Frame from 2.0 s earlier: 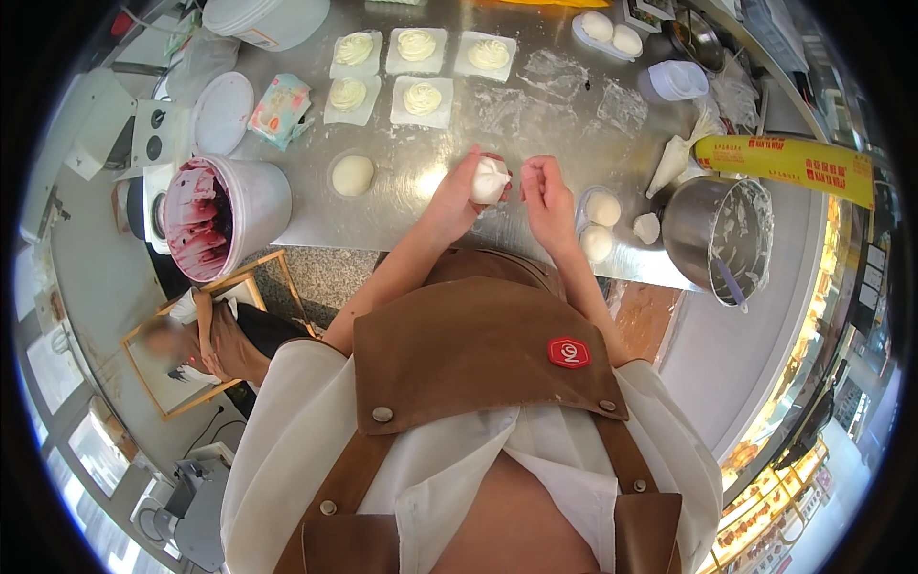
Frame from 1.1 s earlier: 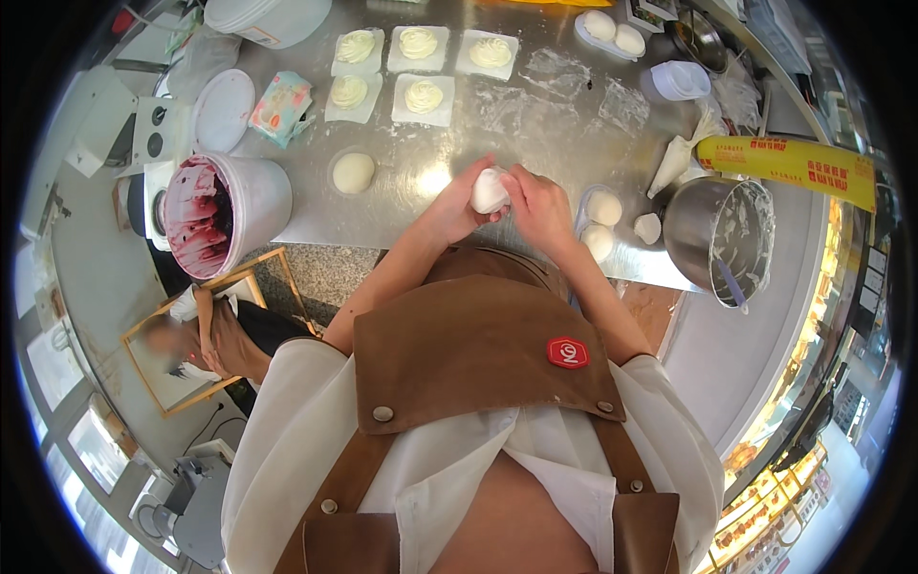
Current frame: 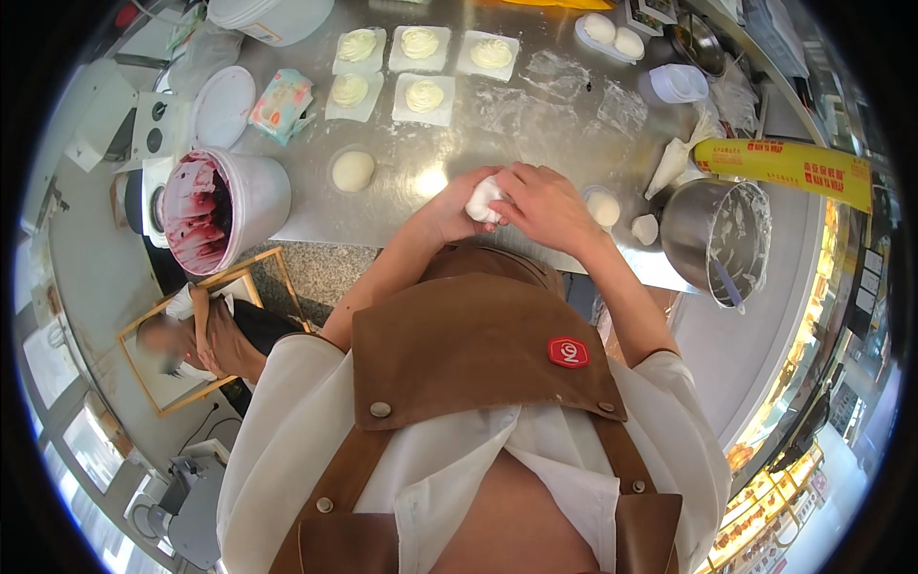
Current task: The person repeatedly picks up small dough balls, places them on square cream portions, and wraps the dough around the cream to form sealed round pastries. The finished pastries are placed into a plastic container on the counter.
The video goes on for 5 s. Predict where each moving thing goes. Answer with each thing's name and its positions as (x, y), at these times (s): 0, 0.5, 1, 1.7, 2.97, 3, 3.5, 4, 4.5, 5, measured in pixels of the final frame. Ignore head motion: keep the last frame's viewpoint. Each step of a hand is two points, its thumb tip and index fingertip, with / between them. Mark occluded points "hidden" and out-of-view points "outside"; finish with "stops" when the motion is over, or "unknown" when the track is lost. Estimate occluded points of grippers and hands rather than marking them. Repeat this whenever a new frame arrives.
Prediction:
round white filled dough ball: (485, 201) (490, 196) (501, 172) (502, 180) (526, 181) stops
left hand: (496, 167)/(511, 186) (492, 164)/(510, 180) (478, 159)/(504, 167) (487, 166)/(503, 165) (423, 182)/(414, 190) (423, 182)/(413, 190) (415, 168)/(409, 190) (398, 18)/outside (400, 18)/outside (386, 14)/outside
right hand: (500, 202)/(509, 192) (508, 194)/(514, 194) (510, 180)/(510, 162) (519, 168)/(506, 162) (535, 173)/(542, 154) (533, 171)/(539, 153) (503, 118)/(501, 107) (442, 3)/(438, 1) outside/(416, 0) outside

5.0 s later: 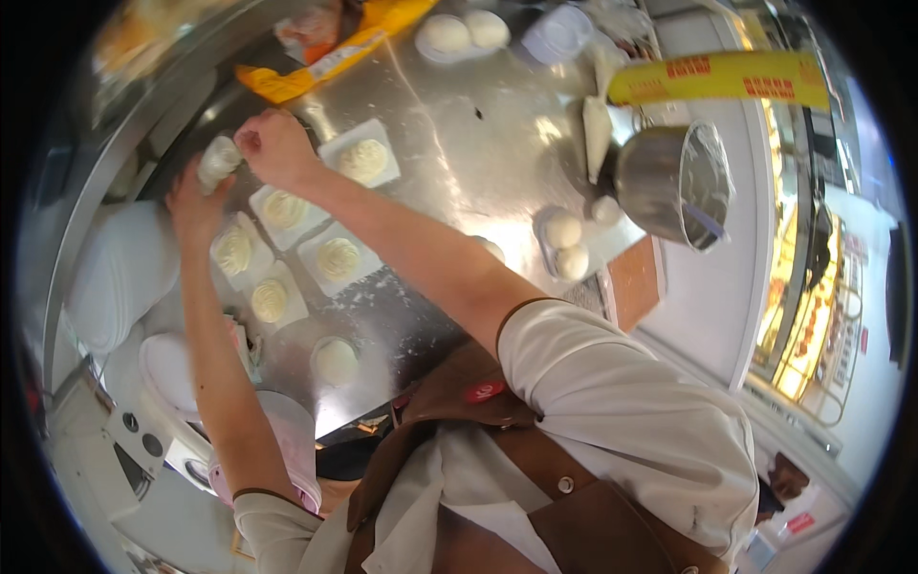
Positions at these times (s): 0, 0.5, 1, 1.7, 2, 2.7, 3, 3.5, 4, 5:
small stack of white paper liners: (605, 210) (605, 216) (597, 224) (562, 257) (555, 263) (550, 276) (547, 269) (547, 262) (554, 262) (553, 267)
left hand: (228, 176)/(202, 150) (243, 168)/(221, 137) (507, 273)/(505, 253) (575, 292)/(574, 249) (574, 296)/(572, 247) (527, 276)/(521, 277) (537, 277)/(527, 280) (539, 274)/(527, 277) (535, 267)/(527, 270) (529, 271)/(522, 274)
right hand: (245, 145)/(243, 141) (592, 231)/(595, 218) (598, 235)/(606, 240) (570, 268)/(578, 278) (562, 265)/(570, 275) (555, 277)/(565, 261) (548, 277)/(549, 261) (556, 263)/(561, 265) (567, 259)/(543, 253) (581, 253)/(553, 250)

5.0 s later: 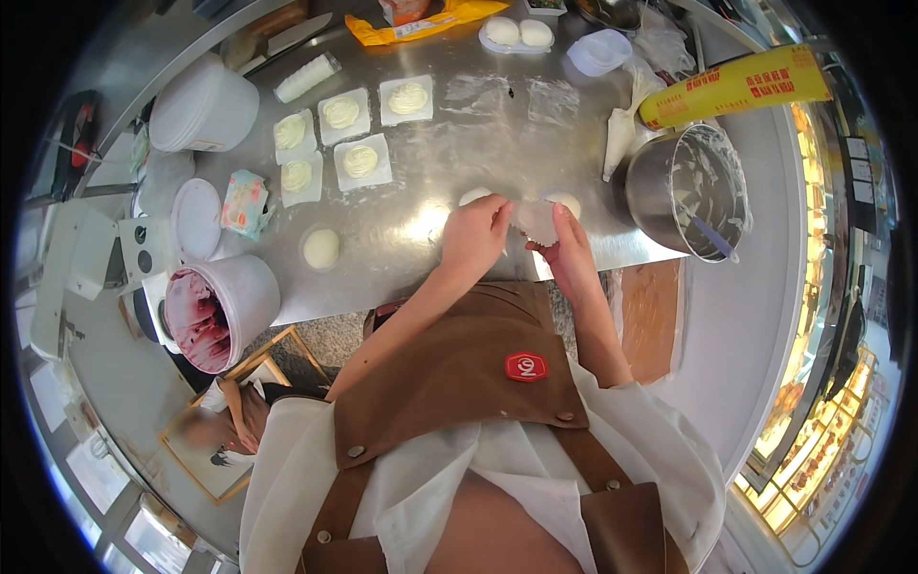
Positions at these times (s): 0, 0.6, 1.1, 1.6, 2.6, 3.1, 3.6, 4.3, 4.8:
round white filled dough ball: (476, 198) (476, 198) (474, 205) (463, 208) (453, 210) (473, 221) (461, 225) (453, 226) (443, 230)
small stack of white paper liners: (538, 221) (603, 218) stops
single translucent paper liner: (522, 220) (438, 204) (431, 211) (439, 207) (456, 218) (473, 218) (464, 226) (457, 229) (446, 233)
left hand: (508, 208)/(502, 211) (438, 207)/(435, 195) (434, 210)/(429, 193) (428, 204)/(436, 189) (429, 197)/(460, 191) (447, 202)/(474, 201) (434, 213)/(458, 211) (426, 217)/(449, 214) (420, 221)/(443, 216)
right hand: (563, 205)/(540, 204) (611, 225)/(619, 224) (473, 220)/(482, 182) (468, 194)/(456, 184) (463, 219)/(484, 179) (499, 207)/(492, 205) (577, 54)/(597, 53) (582, 50)/(598, 53) (580, 51)/(582, 50)

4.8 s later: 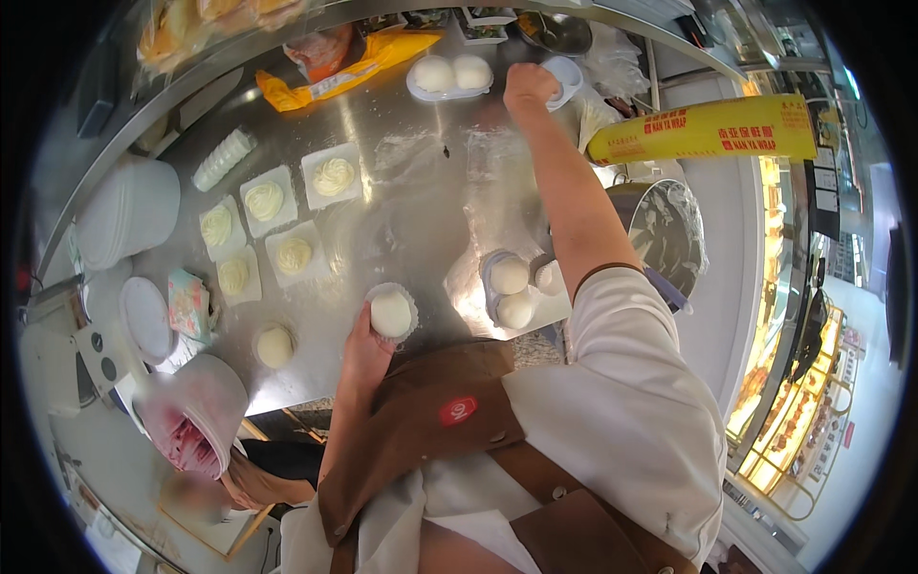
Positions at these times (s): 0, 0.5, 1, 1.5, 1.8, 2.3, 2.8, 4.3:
round white filled dough ball: (390, 313) (393, 315) (376, 319) (381, 347) (346, 340) (342, 348) (325, 367) (456, 296)
single translucent paper liner: (393, 313) (396, 315) (380, 317) (382, 344) (347, 335) (342, 345) (325, 363) (459, 294)
two-cavity plastic tray: (555, 80) (550, 80) (438, 203) (422, 314) (382, 339) (382, 339) (351, 304) (458, 313)
left hand: (365, 305)/(388, 294) (363, 305)/(391, 295) (359, 308)/(389, 295) (358, 331)/(387, 325) (327, 331)/(352, 319) (321, 339)/(343, 327) (302, 360)/(322, 345) (448, 295)/(443, 276)
right hand: (521, 82)/(522, 78) (539, 71)/(550, 58) (475, 252)/(478, 247) (451, 375)/(438, 367) (458, 364)/(459, 338) (414, 324)/(413, 299) (377, 317)/(367, 315) (481, 296)/(474, 295)

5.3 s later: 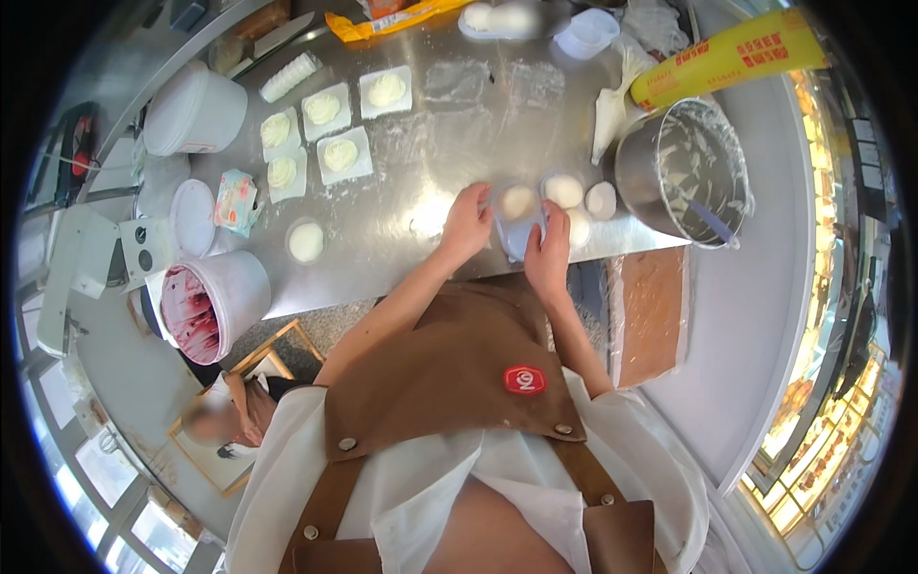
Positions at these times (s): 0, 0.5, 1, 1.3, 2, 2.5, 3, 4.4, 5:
square dough sheet with cream: (386, 90) (386, 90) (386, 90) (384, 90) (449, 107) (454, 137) (414, 190) (411, 206) (397, 219)
left hand: (487, 207)/(486, 185) (458, 197)/(456, 222) (413, 187)/(413, 190) (419, 188)/(421, 190) (429, 114)/(417, 104) (407, 175)/(401, 169) (367, 224)/(360, 226) (379, 254)/(372, 254) (420, 216)/(410, 209)
right hand: (539, 226)/(545, 200) (512, 156)/(511, 137) (427, 113)/(433, 105) (418, 106)/(430, 101) (493, 118)/(497, 116) (510, 130)/(513, 131) (486, 166)/(487, 166) (475, 147)/(479, 144) (430, 206)/(430, 204)

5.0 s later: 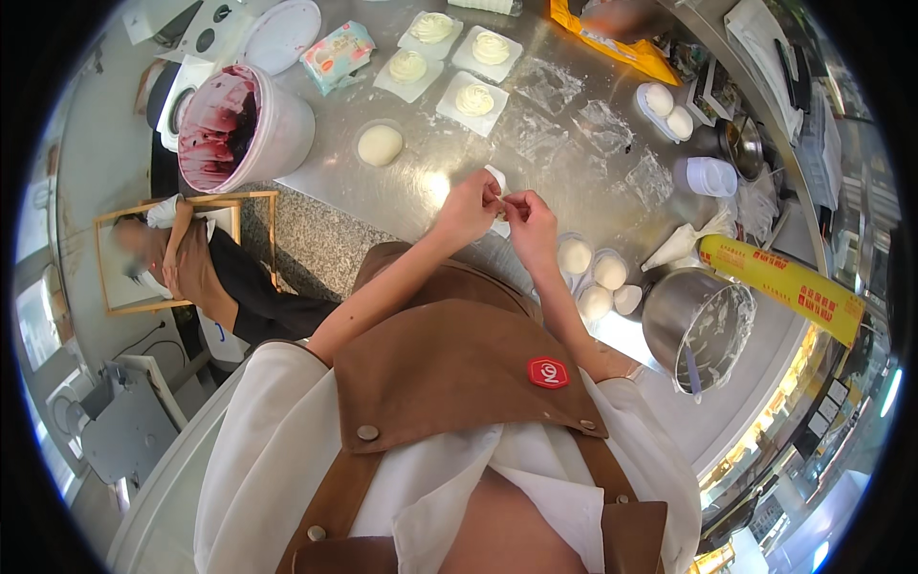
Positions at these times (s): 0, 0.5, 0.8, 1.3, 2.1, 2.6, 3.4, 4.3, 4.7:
left hand: (495, 203)/(492, 192) (478, 174)/(479, 167) (480, 164)/(478, 158) (495, 208)/(501, 197) (474, 192)/(474, 186) (479, 195)/(484, 190) (486, 202)/(483, 200) (480, 202)/(480, 199) (490, 200)/(492, 195)
right hand: (509, 203)/(511, 201) (511, 206)/(512, 204) (514, 208)/(515, 206) (507, 203)/(517, 189) (532, 220)/(538, 216) (507, 196)/(507, 192) (515, 215)/(522, 198) (517, 204)/(520, 206) (505, 204)/(505, 204)

